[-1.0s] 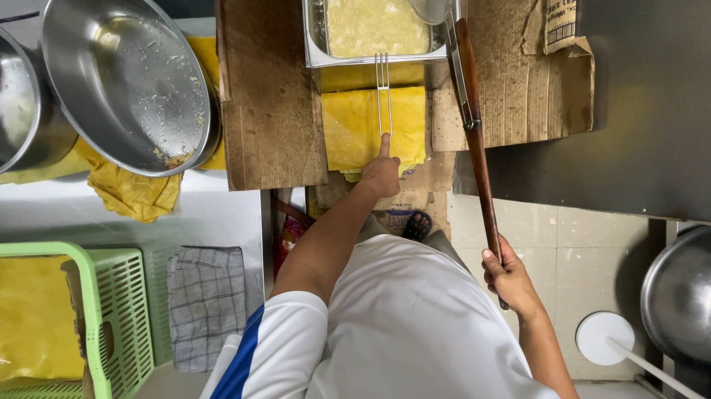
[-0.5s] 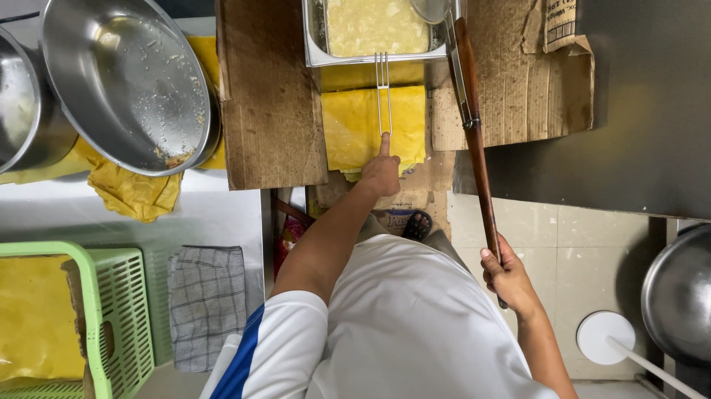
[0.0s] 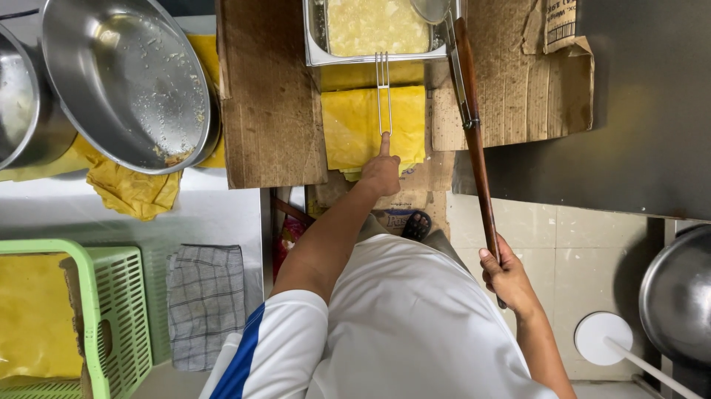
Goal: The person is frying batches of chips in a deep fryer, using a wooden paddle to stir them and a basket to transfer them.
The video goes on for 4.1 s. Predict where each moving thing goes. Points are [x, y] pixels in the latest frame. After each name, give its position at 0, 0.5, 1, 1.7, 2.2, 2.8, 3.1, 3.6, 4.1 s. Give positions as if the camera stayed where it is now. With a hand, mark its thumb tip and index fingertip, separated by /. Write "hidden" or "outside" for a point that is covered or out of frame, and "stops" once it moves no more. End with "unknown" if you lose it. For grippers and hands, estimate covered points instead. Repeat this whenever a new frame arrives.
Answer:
wooden-handled skimmer paddle: [471, 119] [470, 117] [471, 120] [476, 121] [485, 124] [472, 119] [409, 109] [152, 145] [113, 141]
left hand: [391, 184]/[397, 166] [391, 184]/[397, 166] [392, 183]/[396, 166] [394, 183]/[395, 165] [368, 241]/[360, 236] [339, 290]/[336, 284] [280, 261]/[279, 256] [226, 271]/[205, 261] [231, 269]/[206, 261]
right hand: [483, 250]/[483, 228] [479, 251]/[480, 230] [479, 252]/[480, 231] [491, 252]/[492, 230] [512, 252]/[509, 231] [502, 247]/[505, 249] [458, 254]/[450, 231] [297, 252]/[284, 231] [256, 196]/[242, 170]

